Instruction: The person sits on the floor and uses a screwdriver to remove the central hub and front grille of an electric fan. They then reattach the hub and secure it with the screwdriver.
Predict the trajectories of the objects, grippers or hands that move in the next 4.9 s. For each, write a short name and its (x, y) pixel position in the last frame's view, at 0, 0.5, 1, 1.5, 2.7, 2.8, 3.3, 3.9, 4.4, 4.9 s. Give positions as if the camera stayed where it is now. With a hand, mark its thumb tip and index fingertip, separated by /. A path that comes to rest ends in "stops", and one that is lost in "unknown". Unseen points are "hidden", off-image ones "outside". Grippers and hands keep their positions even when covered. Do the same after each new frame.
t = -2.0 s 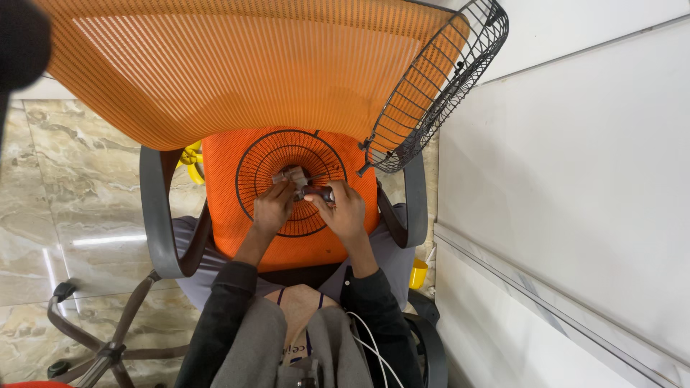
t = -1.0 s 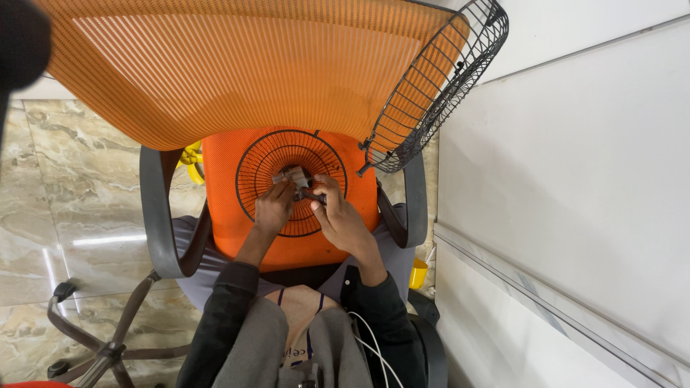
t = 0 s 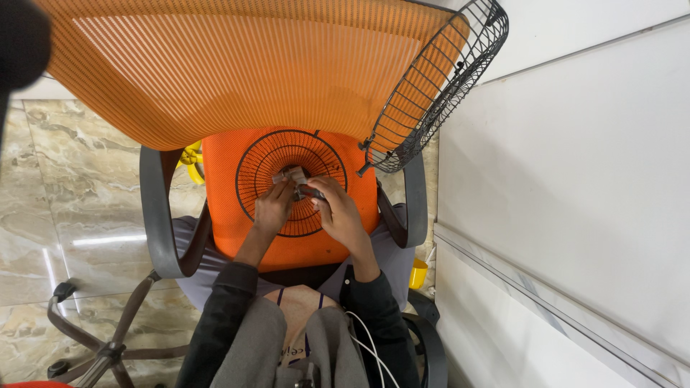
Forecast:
right hand: (313, 198)/(311, 183) (310, 202)/(309, 183) (303, 200)/(312, 184) (302, 201)/(313, 183) (302, 196)/(318, 178) (309, 202)/(312, 180) (307, 196)/(313, 178) (314, 192)/(327, 183) (305, 196)/(324, 189) (307, 195)/(324, 181)

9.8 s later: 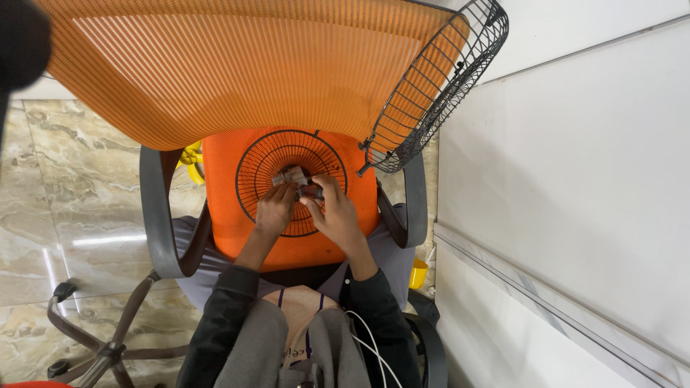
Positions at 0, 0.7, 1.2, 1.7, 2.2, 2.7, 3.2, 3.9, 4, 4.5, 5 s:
right hand: (302, 201)/(317, 181) (312, 200)/(316, 179) (314, 201)/(317, 183) (320, 198)/(319, 184) (308, 200)/(323, 184) (308, 196)/(324, 179) (303, 194)/(319, 182) (316, 205)/(319, 183) (321, 203)/(316, 185) (316, 202)/(322, 181) (313, 202)/(319, 179)

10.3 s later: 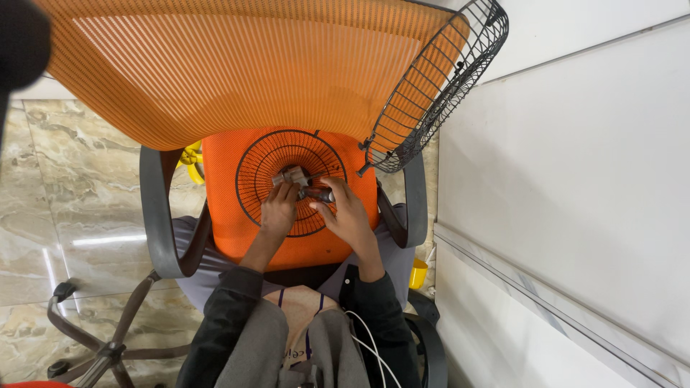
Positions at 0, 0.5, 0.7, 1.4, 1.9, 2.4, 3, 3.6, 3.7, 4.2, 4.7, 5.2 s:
right hand: (312, 205)/(325, 181) (313, 206)/(322, 180) (316, 199)/(326, 177) (307, 199)/(319, 180) (302, 199)/(317, 184) (304, 199)/(315, 185) (293, 202)/(312, 188) (301, 207)/(320, 190) (308, 210)/(318, 189) (305, 205)/(320, 187) (304, 199)/(324, 191) (310, 203)/(324, 186)

